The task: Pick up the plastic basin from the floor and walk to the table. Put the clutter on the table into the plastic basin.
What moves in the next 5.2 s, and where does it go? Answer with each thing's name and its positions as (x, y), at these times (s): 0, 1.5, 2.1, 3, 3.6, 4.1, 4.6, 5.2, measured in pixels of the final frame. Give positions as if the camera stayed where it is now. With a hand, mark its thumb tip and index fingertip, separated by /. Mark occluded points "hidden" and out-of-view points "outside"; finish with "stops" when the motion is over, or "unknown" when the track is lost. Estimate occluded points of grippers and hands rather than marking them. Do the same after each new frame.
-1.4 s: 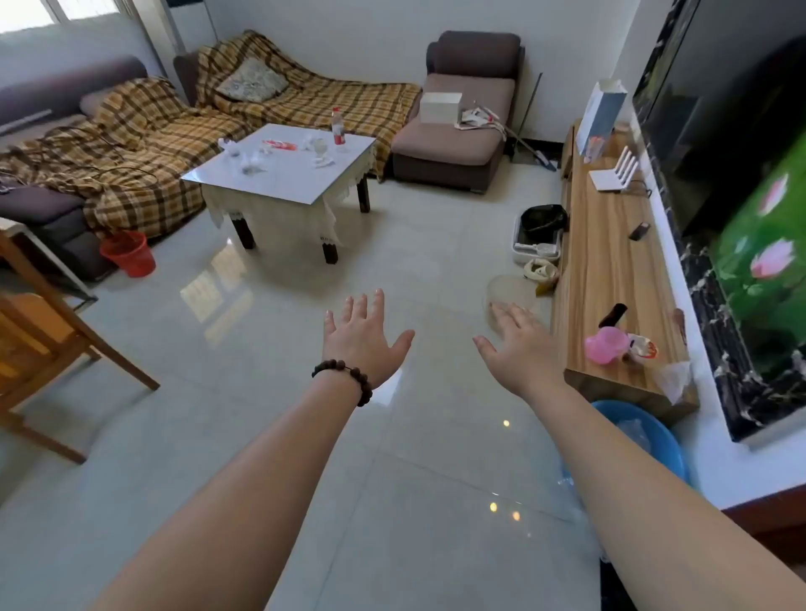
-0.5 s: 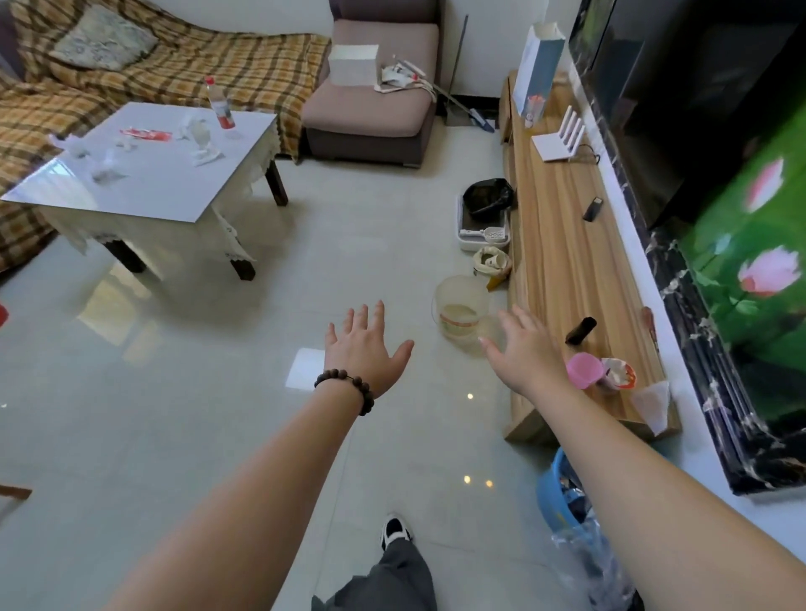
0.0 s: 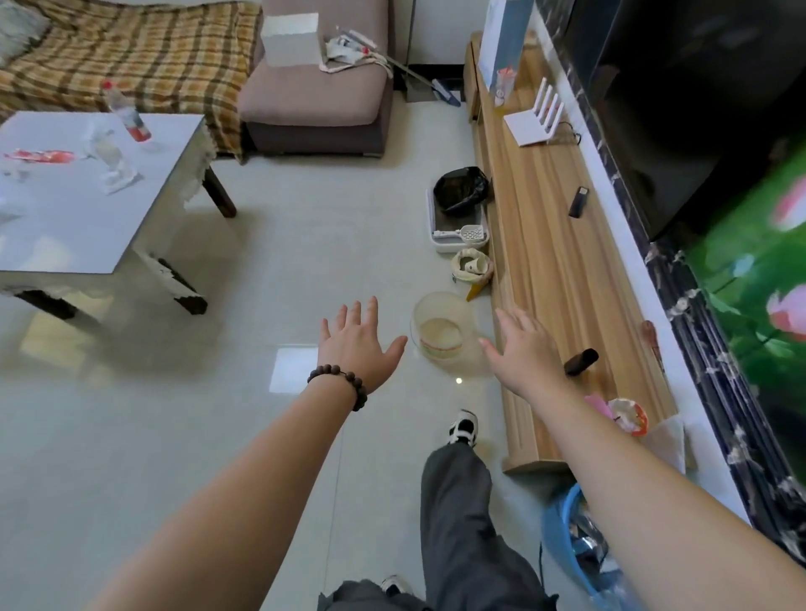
translucent plastic basin: (443, 325) (443, 323) (432, 219) (249, 110) (139, 104) (83, 74) (67, 88) (55, 110)
left hand: (401, 333)/(369, 294) (417, 321)/(412, 323) (395, 222)/(394, 224) (208, 122)/(211, 133) (100, 116)/(105, 127) (52, 82)/(53, 99) (44, 99)/(33, 110) (29, 114)/(21, 121)
right hand: (484, 335)/(500, 306) (467, 324)/(469, 315) (471, 215)/(465, 203) (284, 83)/(272, 84) (165, 74)/(152, 76) (101, 45)/(89, 49) (80, 58)/(68, 62) (101, 84)/(91, 80)

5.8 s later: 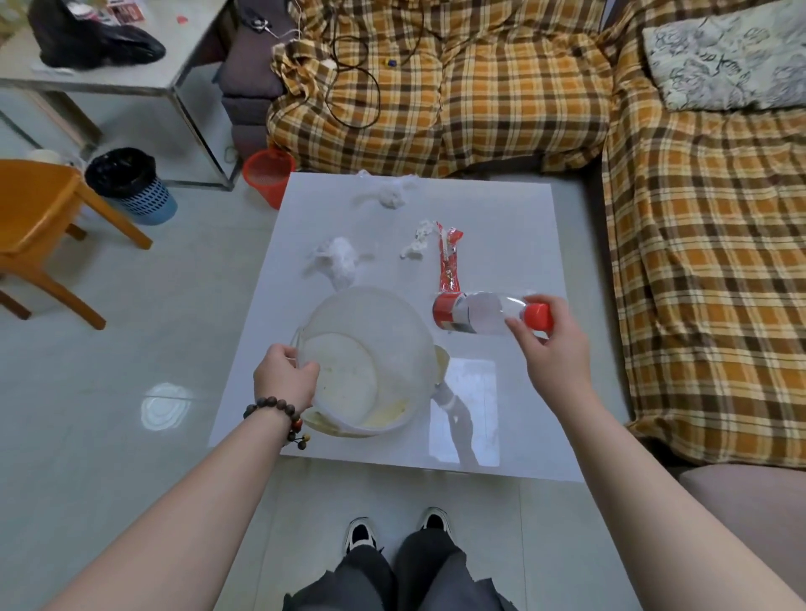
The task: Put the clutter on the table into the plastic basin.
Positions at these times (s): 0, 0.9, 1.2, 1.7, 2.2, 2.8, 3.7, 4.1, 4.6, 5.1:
translucent plastic basin: (365, 362) (299, 361) (273, 347) (294, 311) (299, 307) (291, 291) (279, 306) (280, 305) (280, 284) (219, 294)
plastic bottle with red cap: (489, 314) (346, 362) (322, 355) (335, 331) (339, 327) (373, 297) (318, 320) (317, 319) (300, 308) (281, 296)
squashed paper cup: (440, 364) (433, 368) (431, 370) (447, 369) (443, 346) (321, 312) (293, 346) (292, 347) (303, 335) (255, 321)
large white napkin: (394, 387) (394, 387) (394, 387) (394, 387) (394, 387) (394, 387) (385, 389) (375, 368) (282, 283) (211, 321)
left hand: (311, 362)/(299, 354) (233, 375)/(219, 367) (215, 350)/(204, 342) (245, 314)/(236, 308) (248, 315)/(241, 305) (241, 299)/(230, 291) (224, 321)/(214, 310) (226, 321)/(212, 311) (227, 306)/(212, 295) (159, 317)/(142, 313)
right hand: (509, 318)/(524, 303) (369, 359)/(377, 320) (397, 375)/(411, 351) (425, 375)/(445, 360) (444, 349)/(439, 349) (319, 305)/(319, 303) (407, 386)/(401, 379) (398, 367)/(391, 367) (309, 278)/(302, 278) (276, 298)/(281, 273)

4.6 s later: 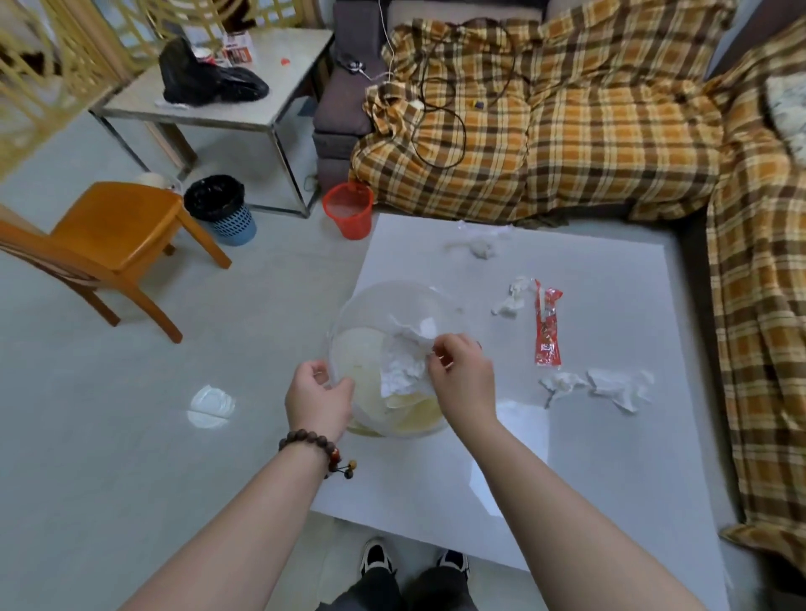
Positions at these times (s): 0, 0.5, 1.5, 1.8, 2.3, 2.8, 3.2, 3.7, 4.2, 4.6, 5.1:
translucent plastic basin: (401, 359) (336, 363) (204, 286) (266, 236) (379, 159) (428, 162) (433, 160) (424, 141) (425, 134) (451, 138) (460, 147)
plastic bottle with red cap: (395, 367) (373, 357) (234, 294) (292, 247) (394, 177) (433, 183) (438, 184) (429, 155) (436, 151) (460, 154) (468, 161)
squashed paper cup: (401, 401) (328, 369) (214, 321) (272, 270) (348, 221) (412, 181) (417, 185) (425, 174) (433, 164) (439, 156) (449, 162)
large white napkin: (407, 360) (329, 390) (217, 318) (270, 267) (367, 188) (415, 180) (418, 181) (416, 170) (413, 171) (430, 167) (440, 172)
crumpled clear plastic bag: (428, 306) (428, 306) (428, 306) (428, 306) (428, 306) (427, 302) (429, 305) (440, 159) (418, 142) (442, 142) (451, 150)
left hand: (346, 379)/(330, 364) (278, 386)/(260, 377) (150, 287)/(151, 280) (221, 230)/(219, 221) (345, 140)/(348, 135) (409, 136)/(415, 129) (412, 135)/(418, 130) (409, 121)/(414, 118) (402, 113)/(407, 112) (429, 119)/(432, 115) (440, 129)/(442, 124)
right hand: (435, 358)/(429, 358) (396, 375)/(402, 347) (304, 340)/(323, 331) (349, 314)/(365, 311) (411, 273)/(427, 279) (412, 286)/(437, 297) (420, 297)/(430, 299) (427, 150)/(439, 138) (434, 158)/(452, 159) (465, 210)/(492, 219) (480, 222)/(488, 225)

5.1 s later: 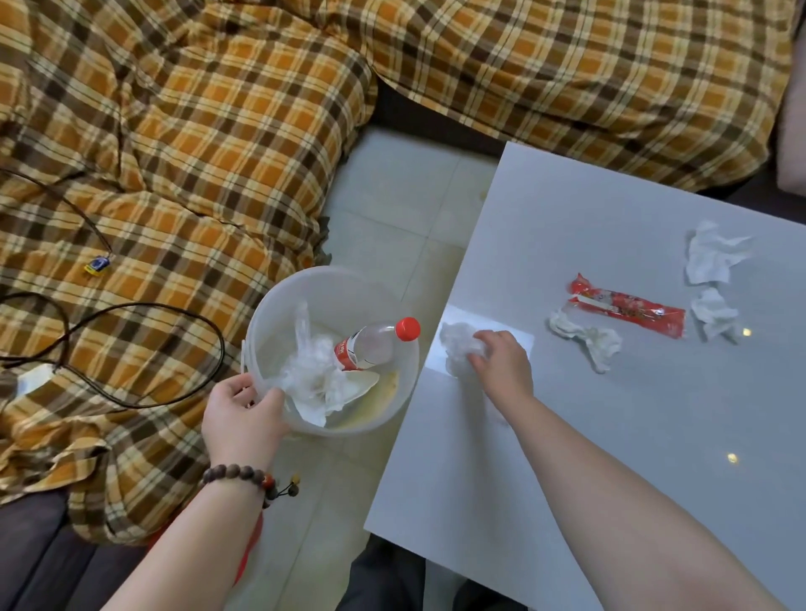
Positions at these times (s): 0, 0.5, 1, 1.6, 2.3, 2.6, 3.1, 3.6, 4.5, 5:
translucent plastic basin: (331, 352) (336, 348) (313, 369) (300, 227) (430, 128) (547, 94) (643, 103) (701, 114) (668, 84) (668, 78)
plastic bottle with red cap: (374, 345) (428, 334) (387, 369) (364, 230) (472, 160) (579, 136) (665, 152) (675, 142) (692, 125) (692, 116)
large white napkin: (330, 396) (320, 403) (301, 432) (288, 273) (399, 158) (505, 126) (598, 133) (651, 129) (617, 100) (617, 84)
crumpled clear plastic bag: (309, 367) (305, 364) (283, 385) (283, 252) (397, 151) (493, 118) (580, 118) (627, 127) (608, 97) (610, 92)
crumpled clear plastic bag: (461, 343) (336, 313) (334, 344) (330, 231) (438, 165) (527, 131) (607, 135) (655, 148) (632, 122) (630, 121)
twisted white tissue: (588, 338) (588, 338) (588, 338) (588, 338) (588, 338) (588, 338) (581, 330) (794, 112) (632, 119) (631, 104)
red snack wrapper: (626, 307) (626, 307) (626, 307) (626, 307) (626, 307) (626, 307) (626, 307) (626, 307) (628, 307) (706, 220)
left hand: (279, 387)/(255, 375) (265, 387)/(243, 363) (229, 408)/(201, 381) (227, 234)/(210, 218) (375, 97)/(368, 87) (494, 63)/(488, 49) (598, 67)/(594, 49) (654, 73)/(651, 58) (625, 44)/(623, 31) (629, 43)/(629, 27)
right hand: (478, 353)/(474, 341) (322, 341)/(329, 292) (480, 394)/(504, 334) (523, 366)/(564, 344) (533, 323)/(571, 326) (569, 320)/(598, 323) (581, 340)/(585, 333) (785, 129)/(804, 116) (605, 278)/(640, 289) (699, 211)/(719, 198)

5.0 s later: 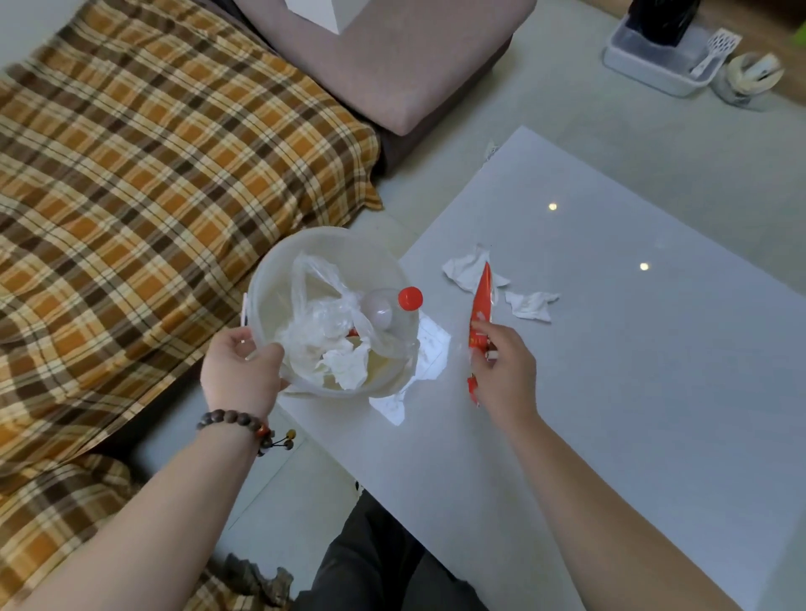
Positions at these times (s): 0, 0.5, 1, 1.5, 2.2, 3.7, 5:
translucent plastic basin: (332, 312) (357, 295) (354, 269) (365, 264) (388, 246) (337, 275) (31, 289)
plastic bottle with red cap: (384, 310) (419, 286) (404, 259) (416, 259) (461, 225) (411, 238) (75, 242)
crumpled clear plastic bag: (302, 338) (315, 328) (330, 296) (342, 288) hidden hidden hidden
crumpled clear plastic bag: (334, 312) (323, 282) (336, 258) (347, 258) hidden hidden hidden
twisted white tissue: (346, 364) (332, 347) (355, 314) (362, 312) hidden hidden hidden
red snack wrapper: (480, 328) (344, 295) (359, 265) (371, 264) (377, 241) (374, 343) (9, 289)
small crumpled white tissue: (531, 305) (531, 305) (522, 302) (512, 290) (375, 264) hidden (102, 274)
crumpled white tissue: (467, 271) (467, 271) (467, 271) (467, 271) (467, 271) (271, 248) outside
left hand: (276, 342)/(255, 330) (298, 328)/(280, 313) (301, 293)/(279, 282) (311, 291)/(293, 282) (330, 278)/(312, 264) (274, 327)/(251, 313) outside
right hand: (478, 345)/(473, 322) (331, 318)/(330, 256) (519, 304)/(527, 283) (508, 280)/(506, 276) (373, 254)/(370, 190) (268, 274)/(259, 234) (127, 259)/(118, 256)

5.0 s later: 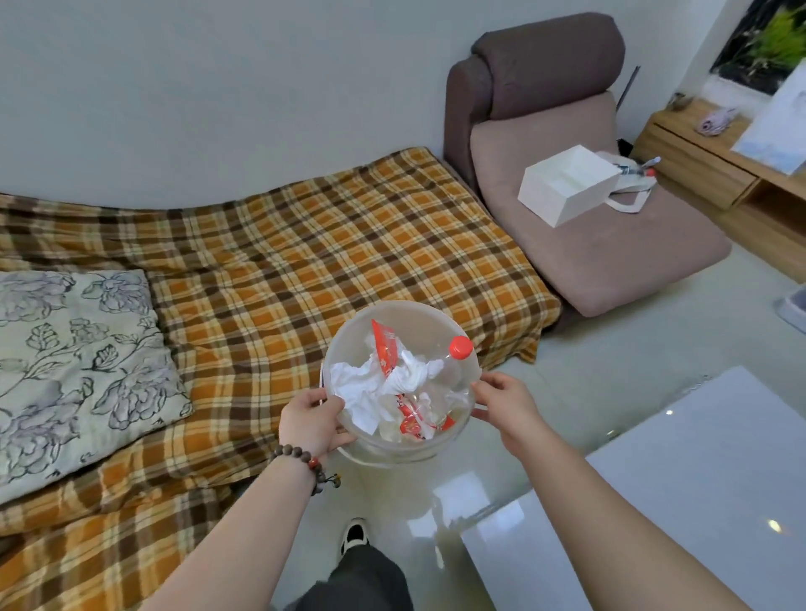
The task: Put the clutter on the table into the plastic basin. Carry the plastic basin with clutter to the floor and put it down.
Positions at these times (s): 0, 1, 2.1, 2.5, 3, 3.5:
translucent plastic basin: (401, 382) (556, 270) outside outside outside (769, 286)
plastic bottle with red cap: (447, 362) (597, 279) outside outside outside (783, 277)
red snack wrapper: (399, 380) (555, 271) outside outside outside (768, 287)
small crumpled white tissue: (411, 374) (565, 273) outside outside outside (776, 287)
crumpled white tissue: (359, 389) (526, 257) (799, 174) outside outside (755, 287)
left hand: (338, 401)/(333, 393) (508, 259)/(507, 254) (780, 177)/(771, 178) outside/(805, 173) outside (758, 298)/(742, 301)
right hand: (472, 386)/(463, 380) (608, 309)/(601, 298) outside outside outside (805, 286)/(799, 287)

